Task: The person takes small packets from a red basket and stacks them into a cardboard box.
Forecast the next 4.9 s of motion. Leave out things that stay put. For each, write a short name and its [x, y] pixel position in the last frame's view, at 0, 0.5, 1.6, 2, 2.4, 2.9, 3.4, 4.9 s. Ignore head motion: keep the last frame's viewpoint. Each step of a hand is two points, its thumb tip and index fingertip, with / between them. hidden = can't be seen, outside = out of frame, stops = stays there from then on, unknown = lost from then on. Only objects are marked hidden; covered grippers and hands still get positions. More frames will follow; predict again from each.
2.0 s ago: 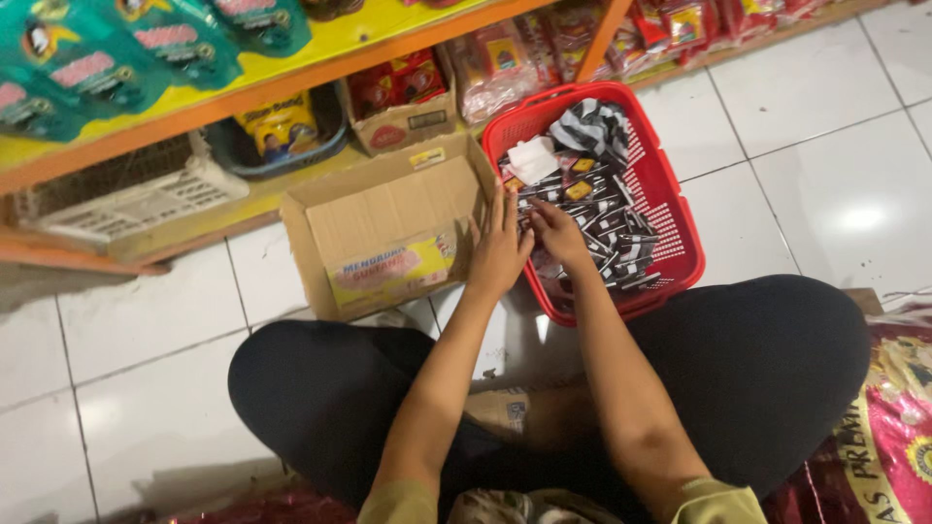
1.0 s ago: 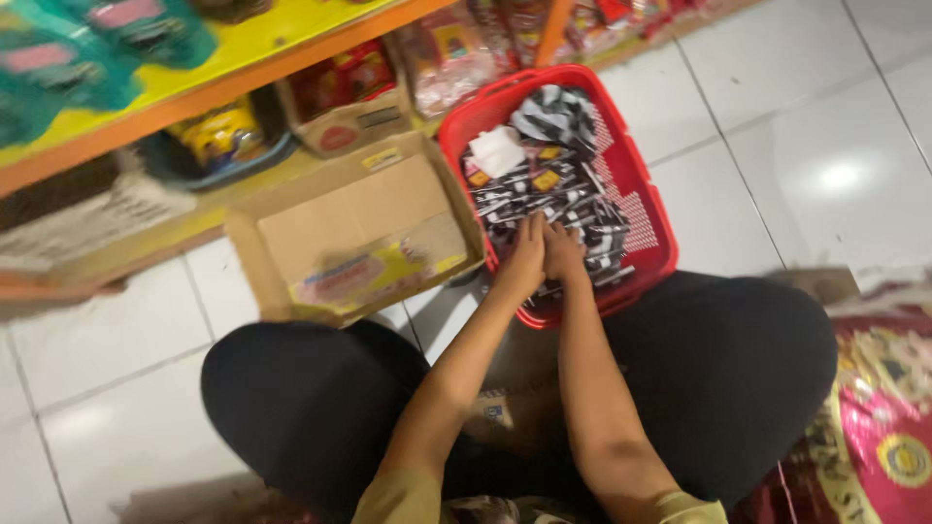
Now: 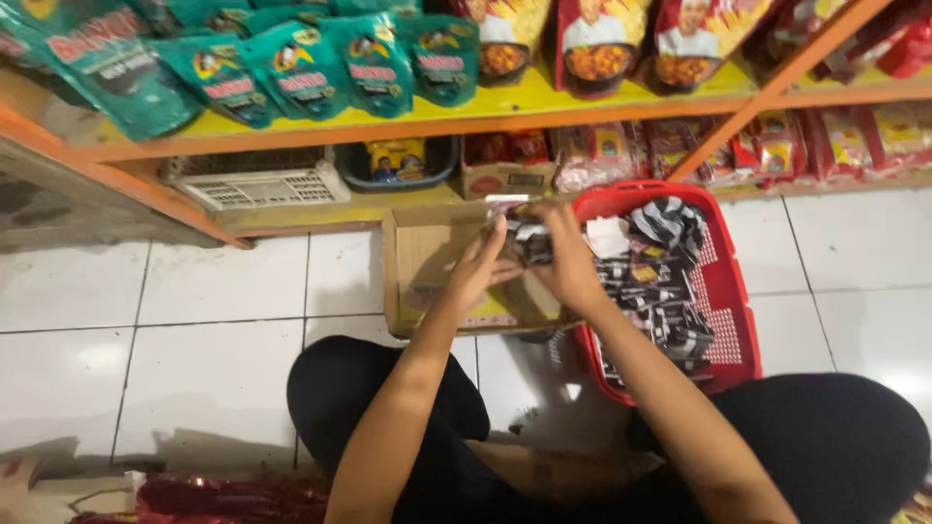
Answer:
brown and white Superco packet: hidden [547, 231] [538, 222] [533, 219] [537, 217] stops
brown and white Superco packet: hidden hidden [500, 237] [499, 237] [502, 237] [509, 243] [562, 217] hidden
brown and white Superco packet: hidden hidden hidden hidden hidden hidden [510, 246] [551, 238]
left hand: [500, 224]/[505, 219] [517, 242]/[510, 216] [496, 236]/[476, 212] [490, 232]/[472, 213] [493, 233]/[477, 214] [504, 244]/[486, 220] [496, 230]/[493, 217] [491, 235]/[486, 220]
right hand: [516, 252]/[536, 204] [530, 230]/[551, 204] [559, 223]/[549, 211] [556, 207]/[545, 190] [550, 208]/[547, 193] [545, 214]/[552, 193] [558, 219]/[562, 199] [548, 237]/[557, 213]

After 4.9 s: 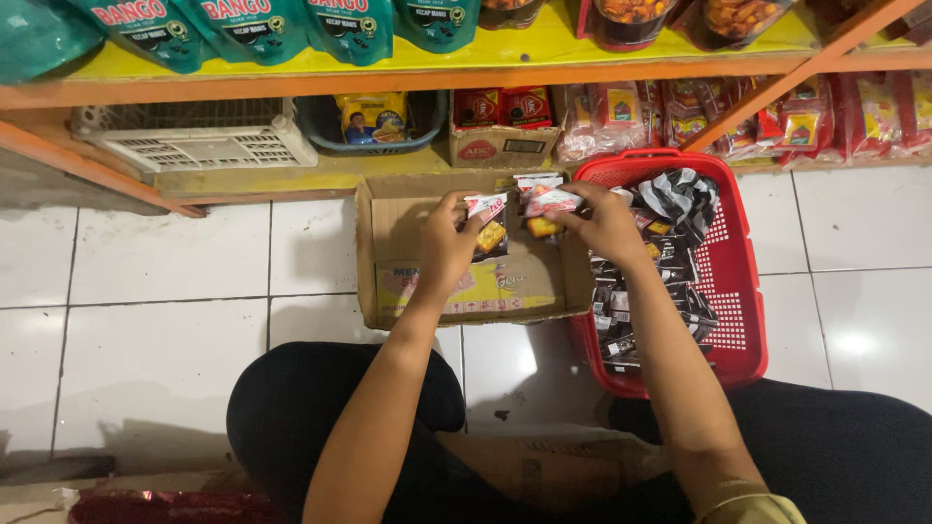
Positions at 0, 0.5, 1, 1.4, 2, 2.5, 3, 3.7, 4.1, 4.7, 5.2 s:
brown and white Superco packet: [548, 211] [537, 208] [536, 195] stops
brown and white Superco packet: [488, 226] [491, 234] [517, 239] [543, 217] [529, 215] [526, 215] [532, 213] [539, 214] [536, 205] stops
left hand: [485, 214]/[479, 196] [488, 221]/[485, 205] [515, 241]/[512, 224] [494, 240]/[490, 210] [527, 238]/[507, 200] [539, 234]/[505, 187] [539, 221]/[517, 186] [546, 223]/[536, 178] [652, 302]/[674, 268] [653, 285]/[668, 249] [654, 248]/[647, 228]
right hand: [550, 216]/[561, 188] [551, 219]/[544, 198] [528, 245]/[523, 209] [555, 223]/[561, 199] [566, 225]/[573, 193] [566, 224]/[574, 192] [570, 213]/[581, 185] [675, 245]/[676, 229] [631, 309]/[660, 281] [685, 269]/[694, 263] [708, 278]/[722, 253]

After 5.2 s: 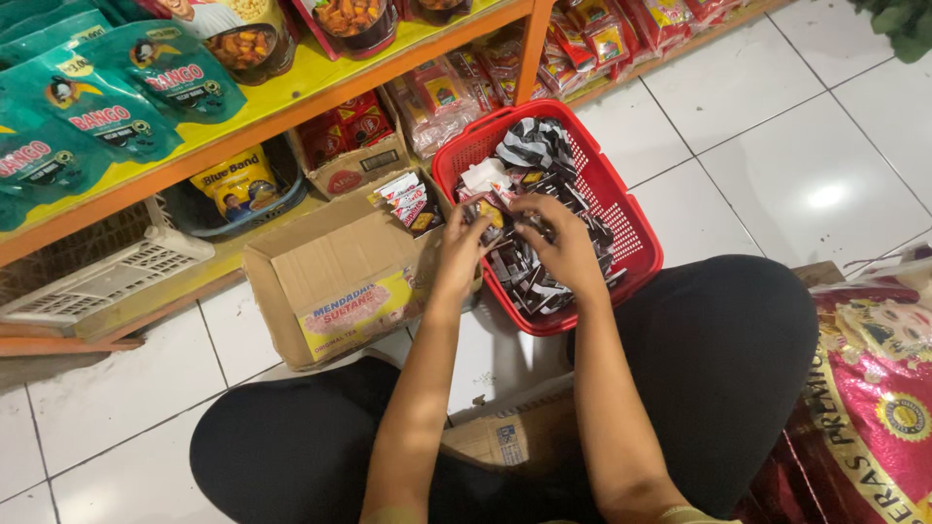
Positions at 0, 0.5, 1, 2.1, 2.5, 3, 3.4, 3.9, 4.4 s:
brown and white Superco packet: [494, 205] [449, 198] [415, 211] [413, 235] [402, 237] [404, 233] stops
brown and white Superco packet: [486, 220] [433, 225] [372, 238] [366, 257] [366, 259] [400, 251] [404, 247] [410, 240] [410, 240]
left hand: [487, 217]/[483, 201] [427, 228]/[409, 194] [375, 237]/[360, 216] [366, 255]/[353, 249] [366, 256]/[355, 249] [394, 257]/[384, 237] [409, 273]/[392, 244] [474, 241]/[470, 205] [464, 249]/[464, 213]
right hand: [517, 227]/[516, 202] [472, 227]/[469, 198] [405, 218]/[402, 191] [428, 235]/[417, 221] [412, 242]/[401, 209] [409, 253]/[397, 231] [421, 241]/[412, 228] [489, 259]/[479, 216] [491, 285]/[484, 242]

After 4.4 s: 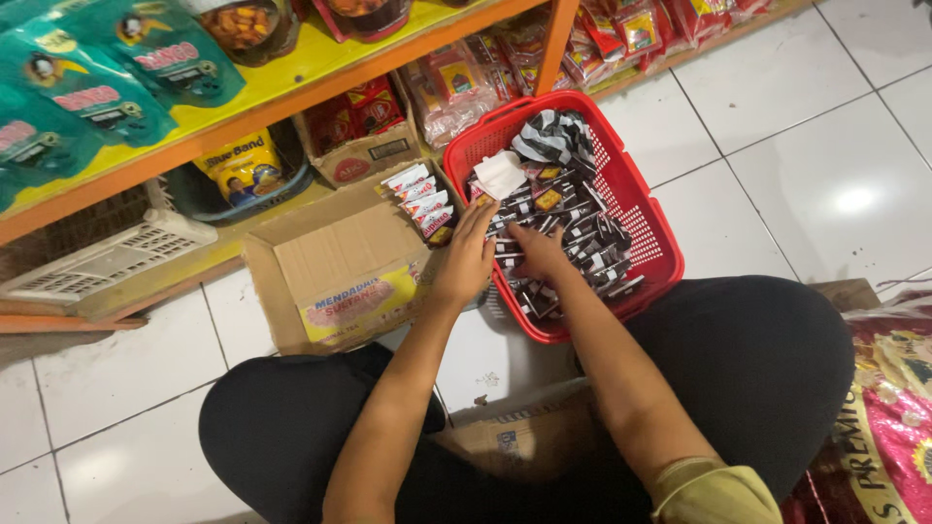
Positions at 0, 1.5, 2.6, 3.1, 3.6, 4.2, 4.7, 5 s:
brown and white Superco packet: hidden [402, 183] [445, 243] stops
brown and white Superco packet: hidden [377, 227] [370, 218] [376, 214] [428, 155] [423, 200] [445, 250] [452, 247]
brown and white Superco packet: hidden hidden hidden hidden [335, 232] [322, 232] [369, 236] [377, 240]
left hand: [492, 239]/[495, 202] [338, 233]/[340, 222] [331, 229]/[330, 223] [333, 231]/[337, 222] [316, 232]/[315, 219] [298, 228]/[297, 223] [358, 238]/[348, 223] [358, 245]/[341, 217]
right hand: [513, 277]/[508, 232] [376, 229]/[373, 195] [446, 250]/[426, 220] [395, 172]/[399, 172] [413, 166]/[429, 142] [408, 217]/[415, 168] [448, 253]/[432, 225] [394, 192]/[390, 180]

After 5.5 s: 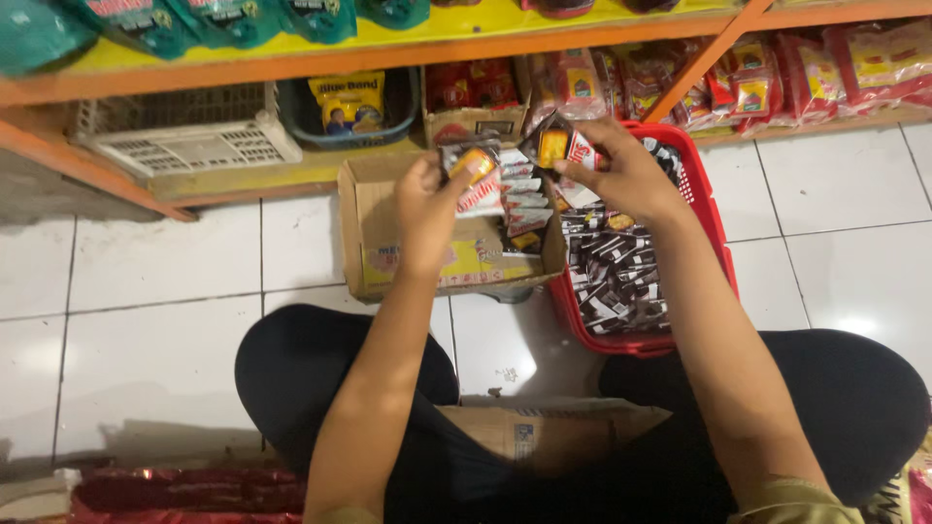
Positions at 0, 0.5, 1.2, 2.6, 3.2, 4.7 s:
brown and white Superco packet: [562, 150] [522, 241] stops
brown and white Superco packet: [473, 176] [485, 180] [516, 173] [535, 244] [529, 257] [529, 257]
left hand: [473, 162]/[463, 150] [481, 167]/[472, 158] [500, 186]/[486, 169] [546, 253]/[490, 184] [498, 169]/[496, 161] [626, 232]/[627, 191]
right hand: [559, 176]/[558, 136] [521, 248]/[517, 218] [530, 187]/[530, 163] [554, 193]/[564, 171] [557, 194]/[563, 167] [637, 236]/[642, 209]

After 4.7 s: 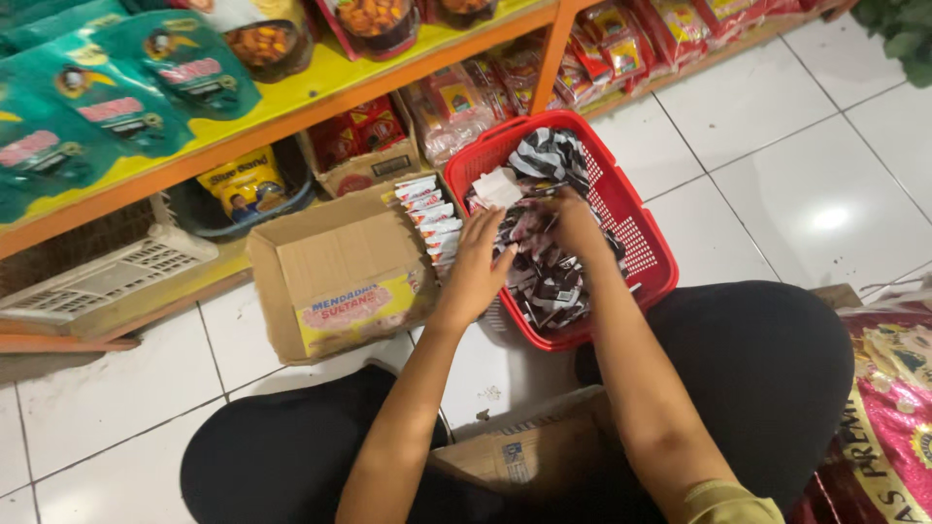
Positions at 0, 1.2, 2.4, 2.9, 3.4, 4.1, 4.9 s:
brown and white Superco packet: hidden [395, 247] [375, 253] [416, 223] [436, 200] [416, 251] [408, 261]
bunch of Superco packets: hidden [351, 264] [337, 257] [364, 271] [352, 308] [352, 308] [376, 292]
left hand: [513, 249]/[501, 209] [360, 255]/[354, 229] [352, 253]/[333, 229] [371, 263]/[347, 246] [416, 276]/[406, 248] [425, 293]/[399, 263] [380, 287]/[362, 271]
right hand: [544, 238]/[538, 211] [388, 262]/[390, 209] [413, 231]/[426, 218] [417, 233]/[418, 207] [443, 201]/[441, 183] [434, 256]/[417, 244] [412, 231]/[400, 218]

